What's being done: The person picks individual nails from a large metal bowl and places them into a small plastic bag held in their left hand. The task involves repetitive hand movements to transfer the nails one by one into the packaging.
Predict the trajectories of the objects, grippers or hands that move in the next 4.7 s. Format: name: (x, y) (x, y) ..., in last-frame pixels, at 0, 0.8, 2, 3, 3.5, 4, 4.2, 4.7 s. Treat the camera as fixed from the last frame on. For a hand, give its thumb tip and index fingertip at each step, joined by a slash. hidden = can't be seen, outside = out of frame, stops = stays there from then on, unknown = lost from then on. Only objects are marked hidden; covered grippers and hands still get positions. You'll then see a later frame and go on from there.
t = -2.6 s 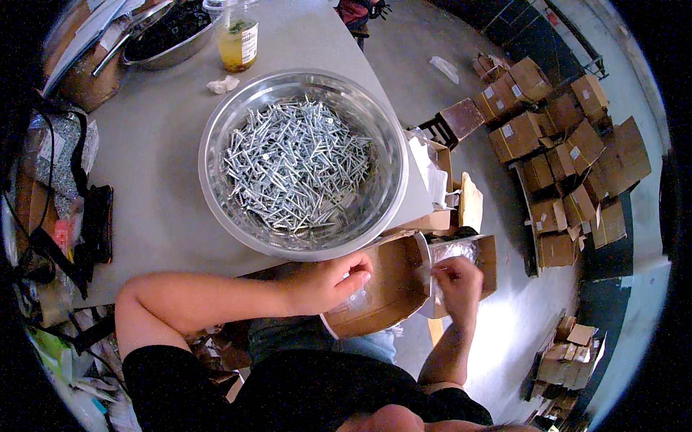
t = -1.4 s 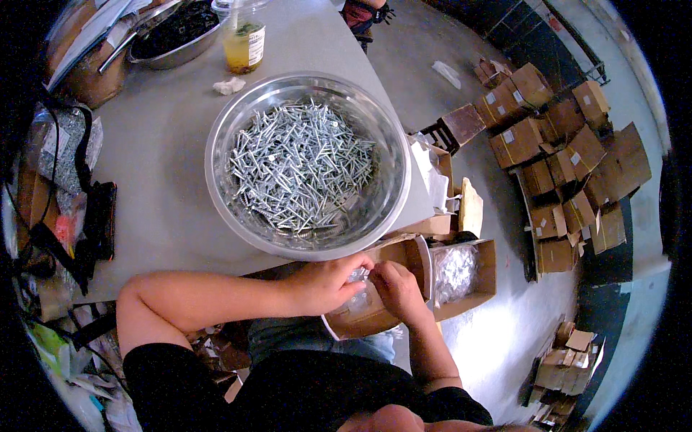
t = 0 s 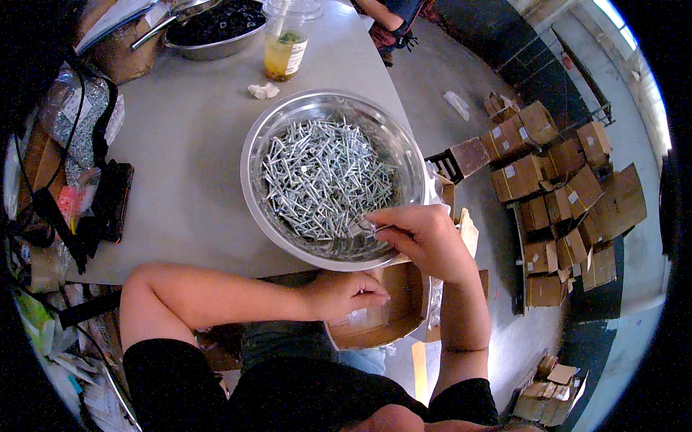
small clear plastic bag: (381, 300) (379, 307) (363, 308) (371, 293) hidden hidden hidden hidden
small bunch of silver nails: (369, 226) (403, 284) (365, 305) hidden hidden hidden hidden hidden
left hand: (384, 303)/(380, 298) (382, 313)/(375, 310) (378, 335)/(378, 311) (378, 298)/(375, 293) (374, 295)/(376, 288) (367, 296)/(373, 285) (367, 305)/(375, 290) (373, 303)/(369, 303)
right hand: (381, 237)/(374, 220) (416, 290)/(417, 284) (377, 321)/(376, 306) (385, 299)/(392, 294) (453, 293)/(456, 288) (358, 299)/(359, 292) (375, 311)/(380, 306) (402, 267)/(408, 258)

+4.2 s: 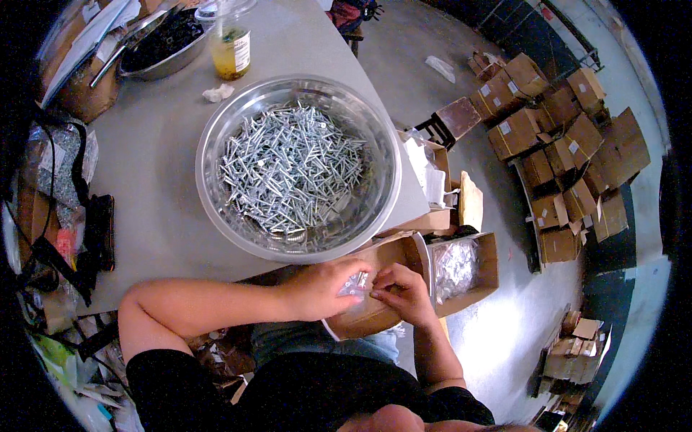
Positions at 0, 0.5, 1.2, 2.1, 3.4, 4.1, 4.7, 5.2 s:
small clear plastic bag: (356, 285) (364, 287) (365, 287) (363, 282) (354, 285) (369, 276) hidden hidden
small bunch of silver nails: hidden hidden hidden (334, 195) (348, 287) hidden hidden hidden
left hand: (359, 291)/(365, 275) (365, 289)/(361, 289) (372, 288)/(366, 290) (379, 299)/(361, 290) (378, 301)/(385, 262) (368, 284)/(363, 281) (368, 282)/(366, 277) (364, 283)/(363, 275)
right hand: (372, 295)/(377, 290) (385, 249)/(389, 238) (331, 197)/(332, 185) (338, 206)/(331, 191) (362, 295)/(349, 283) (378, 286)/(383, 277) (440, 274)/(444, 276) (362, 277)/(361, 266)

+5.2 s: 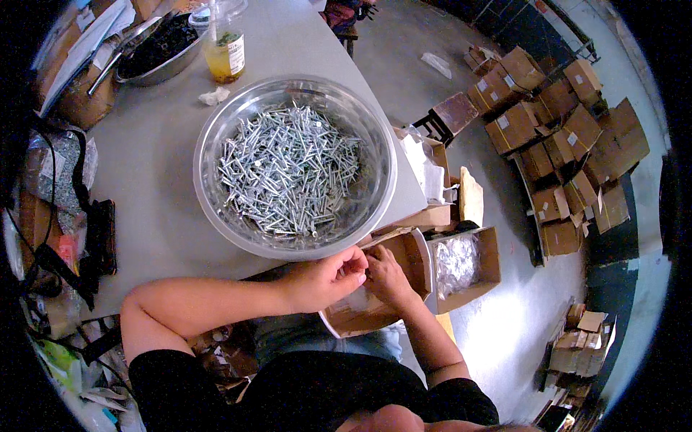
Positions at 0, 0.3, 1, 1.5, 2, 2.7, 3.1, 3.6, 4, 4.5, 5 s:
small clear plastic bag: hidden (361, 277) (370, 278) (369, 284) (366, 285) (369, 284) (367, 280) (371, 282) (365, 287) (352, 294) (367, 279)
small bunch of silver nails: hidden hidden hidden hidden hidden (335, 213) (350, 213) (383, 272) (361, 284) hidden hidden
left hand: (363, 280)/(362, 272) (362, 282)/(362, 267) (361, 287)/(368, 267) (368, 283)/(368, 274) (371, 291)/(370, 281) (374, 288)/(368, 288) (376, 294)/(363, 288) (375, 294)/(367, 287) (374, 305)/(361, 288) (372, 316)/(370, 294) (364, 282)/(364, 273)
right hand: (362, 275)/(361, 263) (376, 278)/(375, 271) (380, 277)/(384, 260) (399, 263)/(398, 251) (331, 269)/(321, 231) (353, 220)/(348, 210) (372, 227)/(370, 220) (400, 276)/(394, 266) (379, 289)/(374, 278) (364, 303)/(358, 290) (373, 286)/(379, 276)

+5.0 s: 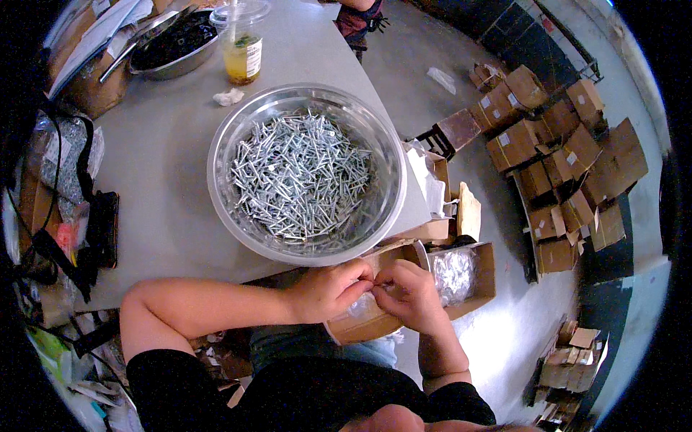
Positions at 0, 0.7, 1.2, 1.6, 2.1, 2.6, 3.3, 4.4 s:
small clear plastic bag: hidden hidden (362, 287) (378, 286) (371, 289) (373, 285) (370, 284) (355, 298)
small bunch of silver nails: hidden hidden hidden hidden hidden (334, 249) (384, 276) hidden
left hand: (367, 290)/(368, 281) (365, 288)/(363, 281) (363, 295)/(363, 281) (366, 291)/(365, 286) (372, 297)/(369, 291) (375, 291)/(372, 287) (375, 299)/(372, 289) (380, 321)/(379, 291)
right hand: (376, 294)/(382, 285) (427, 280)/(430, 275) (378, 290)/(379, 284) (381, 288)/(390, 281) (326, 272)/(321, 239) (359, 261)/(343, 248) (402, 283)/(400, 275) (371, 306)/(369, 295)

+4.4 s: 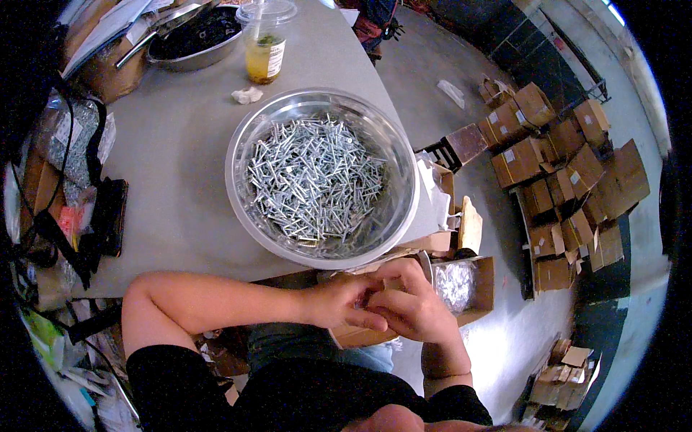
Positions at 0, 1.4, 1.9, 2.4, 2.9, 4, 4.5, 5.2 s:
small clear plastic bag: hidden hidden (371, 303) (367, 303) (374, 302) (367, 291) (376, 284) (365, 293)
small bunch of silver nails: hidden hidden hidden hidden hidden hidden (356, 245) (363, 292)
left hand: (384, 326)/(384, 297) (373, 293)/(372, 283) (366, 306)/(367, 298) (372, 301)/(376, 291) (378, 303)/(372, 298) (381, 310)/(367, 307) (385, 294)/(377, 290) (388, 312)/(387, 288)
right hand: (377, 311)/(376, 300) (361, 298)/(364, 285) (376, 307)/(382, 295) (339, 272)/(343, 235) (381, 265)/(371, 253) (351, 239)/(352, 236) (381, 265)/(368, 252) (384, 303)/(376, 291)

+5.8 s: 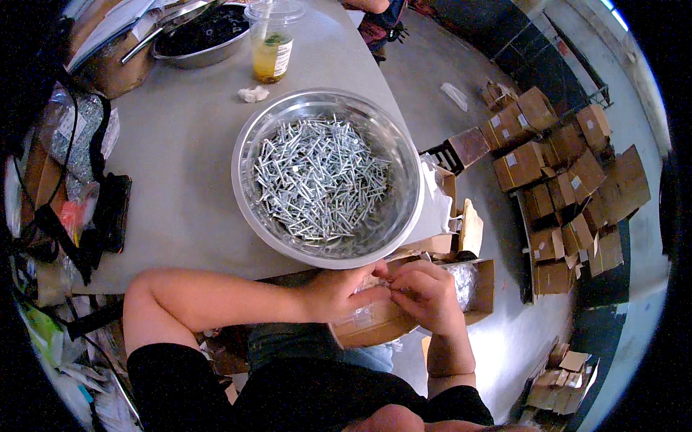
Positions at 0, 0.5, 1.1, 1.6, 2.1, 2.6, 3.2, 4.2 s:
small clear plastic bag: (373, 284) (387, 300) hidden hidden hidden hidden hidden hidden
small bunch of silver nails: hidden hidden hidden hidden hidden (350, 255) (374, 266) (373, 293)
left hand: (387, 297)/(388, 273) (374, 292)/(374, 286) (369, 289)/(371, 279) (373, 297)/(373, 294) (383, 301)/(383, 282) (381, 309)/(374, 303) (386, 304)/(380, 298) (379, 314)/(376, 298)
right hand: (388, 298)/(393, 285) (399, 297)/(401, 292) (356, 302)/(359, 285) (392, 293)/(400, 283) (329, 285)/(336, 248) (367, 270)/(359, 255) (397, 287)/(389, 273) (396, 305)/(387, 293)

